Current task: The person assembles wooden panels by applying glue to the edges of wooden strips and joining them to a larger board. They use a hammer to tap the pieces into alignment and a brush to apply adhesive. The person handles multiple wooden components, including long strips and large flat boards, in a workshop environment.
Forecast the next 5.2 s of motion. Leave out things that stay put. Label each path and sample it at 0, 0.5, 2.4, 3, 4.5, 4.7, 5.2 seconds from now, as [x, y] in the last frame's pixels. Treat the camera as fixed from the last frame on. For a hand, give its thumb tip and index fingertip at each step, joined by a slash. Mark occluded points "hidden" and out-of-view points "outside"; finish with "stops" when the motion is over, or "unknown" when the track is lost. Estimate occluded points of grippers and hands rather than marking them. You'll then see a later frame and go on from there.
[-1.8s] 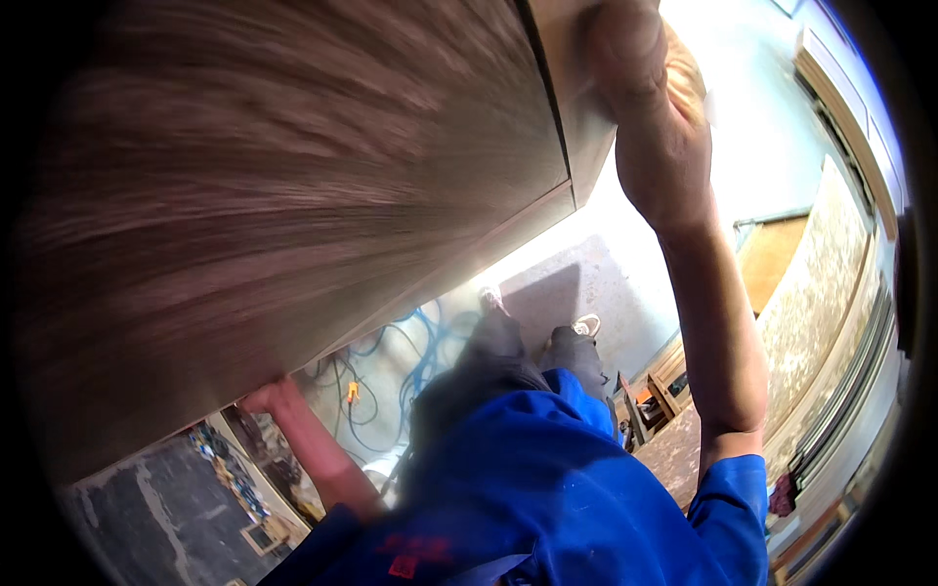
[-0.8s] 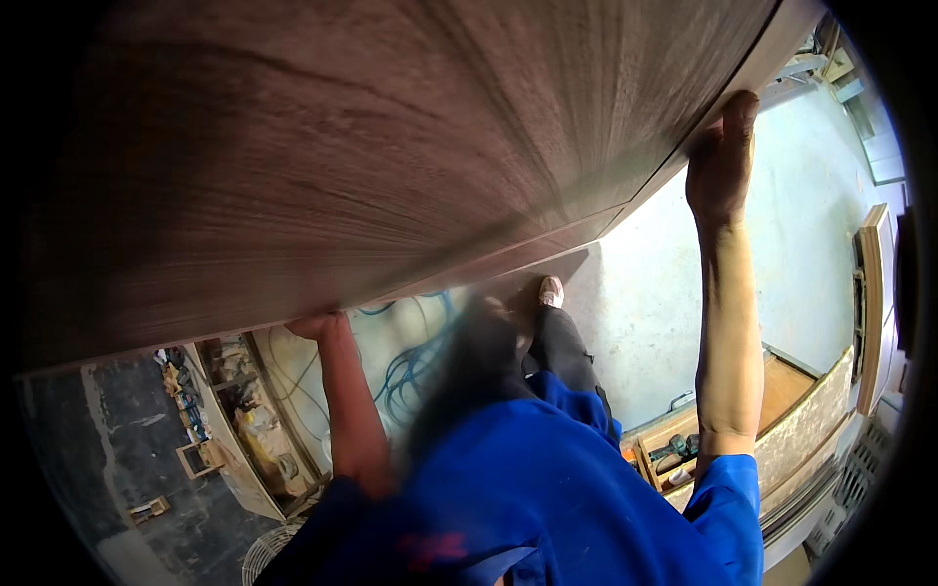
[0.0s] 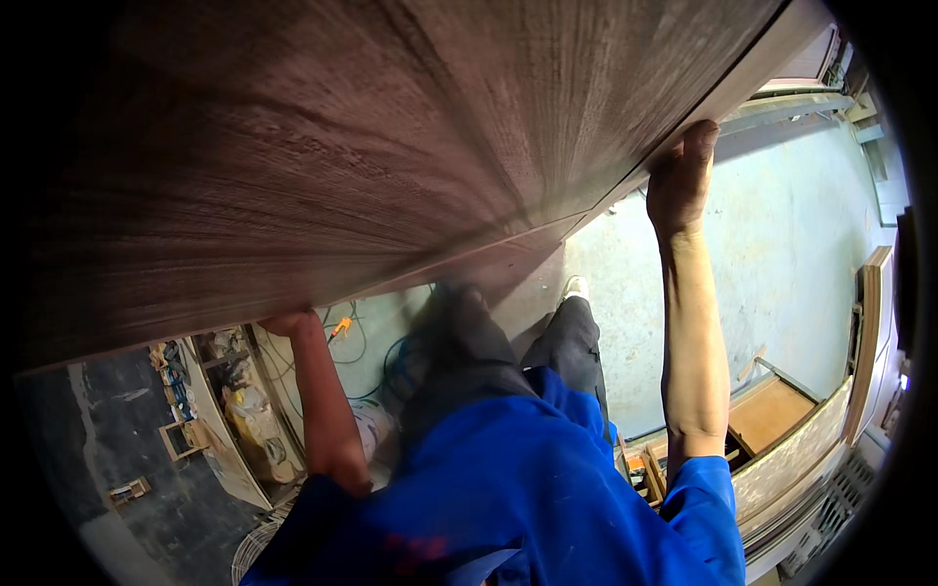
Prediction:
large dark wooden door panel: [396, 190] [398, 187] [366, 134] [480, 509] stops
long wooden strip: hidden hidden hidden [743, 538] [692, 500] [750, 471] [637, 557]
left hand: [248, 304]/[253, 281] [257, 289]/[264, 271] [328, 313]/[319, 311] [653, 227]/[643, 229] [734, 504]/[728, 505] [802, 533]/[799, 533] [717, 558]/[716, 561]
right hand: [709, 123]/[673, 88] [740, 106]/[699, 75] [664, 141]/[655, 136] [684, 398]/[684, 396] [521, 570]/[517, 573] [612, 525]/[609, 517] outside

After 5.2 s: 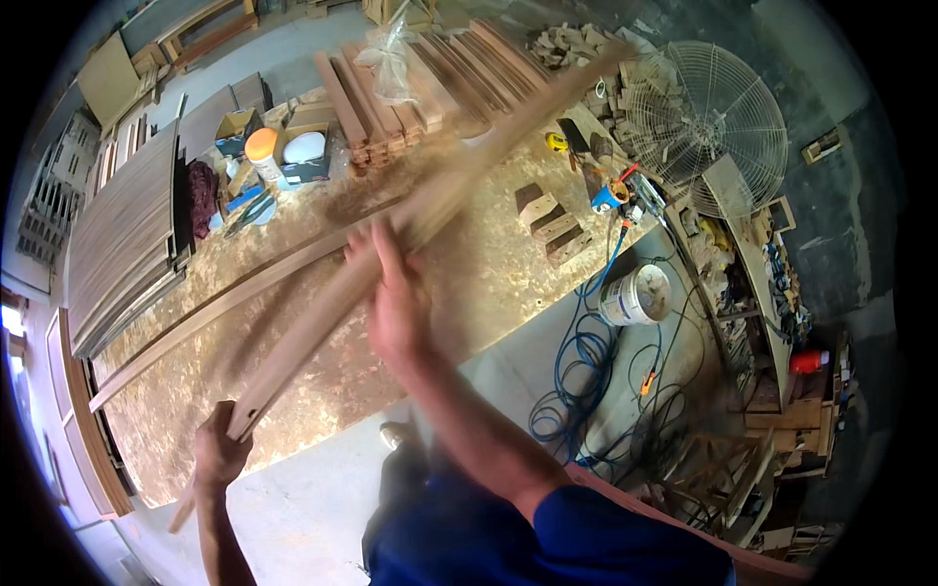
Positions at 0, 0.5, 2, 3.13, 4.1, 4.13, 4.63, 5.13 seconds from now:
long wooden strip: [334, 303] [389, 327] [352, 361] stops
long wooden strip: [242, 290] [242, 290] [245, 386] [371, 377] stops
bundle of short grooved wooden strips: hidden hidden hidden hidden [521, 60] [521, 60] [524, 65] [548, 67]
left hand: [245, 429]/[238, 417] [288, 384]/[289, 368] [238, 371]/[244, 372] [351, 403]/[355, 416] [492, 111]/[498, 121] [496, 109]/[499, 120] [526, 115]/[515, 121] [553, 118]/[532, 124]
right hand: [368, 234]/[368, 218] [420, 281]/[421, 293] [460, 293]/[452, 284] [511, 262]/[513, 258] [515, 122]/[519, 120] [521, 117]/[525, 116] [546, 111]/[552, 108] [550, 86]/[557, 82]

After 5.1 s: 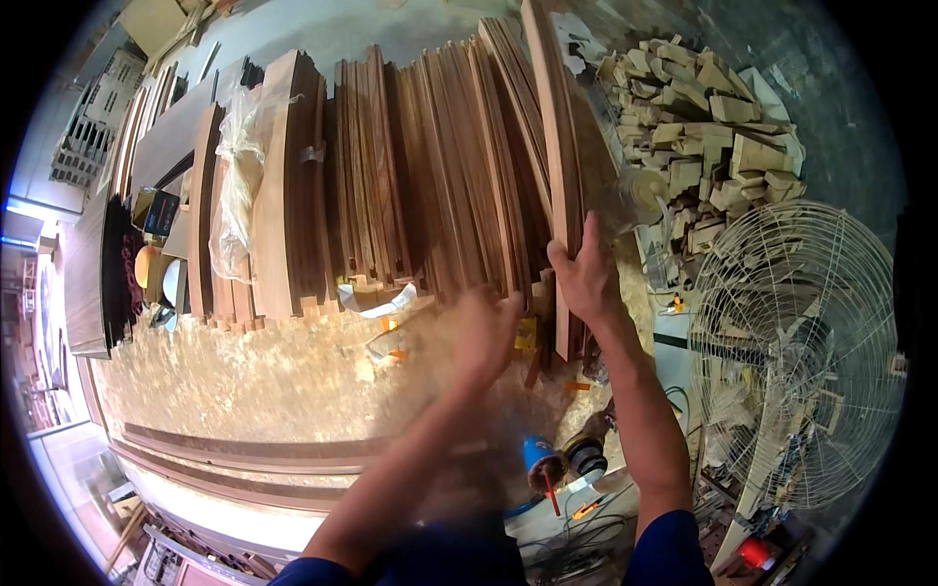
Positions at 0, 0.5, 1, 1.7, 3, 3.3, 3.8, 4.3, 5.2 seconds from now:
bundle of short grooved wooden strips: [560, 190] [510, 226] [507, 262] [260, 486] [279, 485] stops
blue glue cup with brush: [542, 461] [542, 461] [542, 461] [542, 461] [542, 461] [515, 432] [317, 370] stops
clear plastic water bottle: [630, 201] [630, 201] [630, 201] [630, 201] [630, 201] [630, 201] [630, 201] [630, 201] [418, 570]
pale green bottle lid with loop: [649, 192] [649, 192] [649, 192] [649, 192] [649, 192] [649, 192] [649, 192] [649, 192] outside
left hand: [526, 308]/[494, 291] [519, 368]/[505, 354] [487, 409]/[500, 385] [264, 503]/[272, 495] [309, 499]/[300, 475] [357, 510]/[350, 490] [372, 526]/[355, 507] [366, 524]/[353, 506] [426, 557]/[382, 528]
right hand: [544, 241]/[582, 215] [507, 270]/[537, 256] [558, 330]/[584, 269] [308, 506]/[290, 490] [508, 464]/[539, 459] [490, 424]/[514, 403] [330, 368]/[323, 345] [533, 279]/[535, 267] unknown

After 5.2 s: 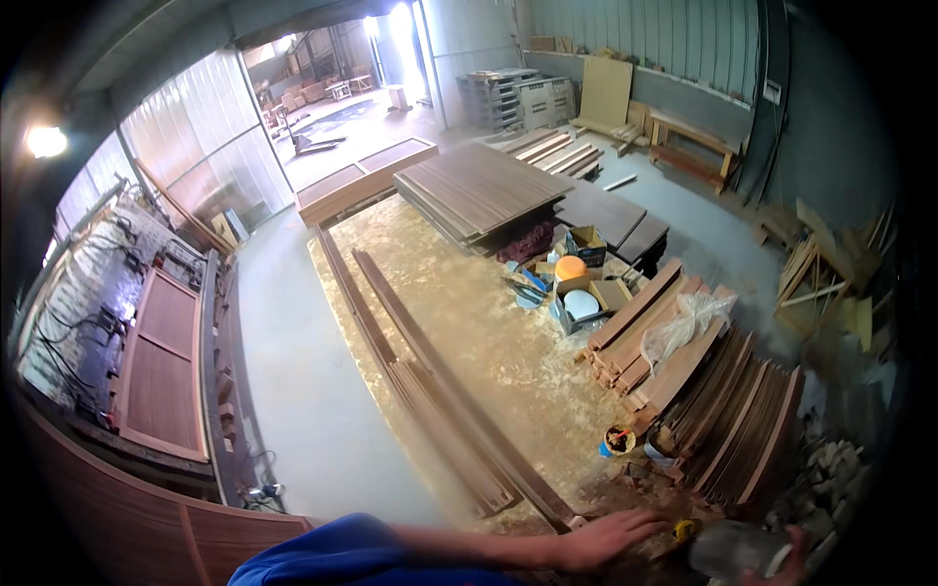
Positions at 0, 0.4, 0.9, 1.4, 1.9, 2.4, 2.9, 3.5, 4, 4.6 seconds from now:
clear plastic water bottle: [659, 550] [493, 548] [371, 514] [341, 503] [341, 506] [183, 492] [104, 442] [65, 418] [73, 409] [217, 485]
pale green bottle lid with loop: [691, 561] [496, 582] [336, 522] [291, 515] [218, 557] outside [336, 581] [314, 564] [282, 564] outside
left hand: [629, 562]/[662, 521] [524, 582]/[536, 515] [375, 546]/[368, 470] [351, 539]/[330, 455] [316, 548]/[291, 457] [144, 507]/[97, 469] unknown

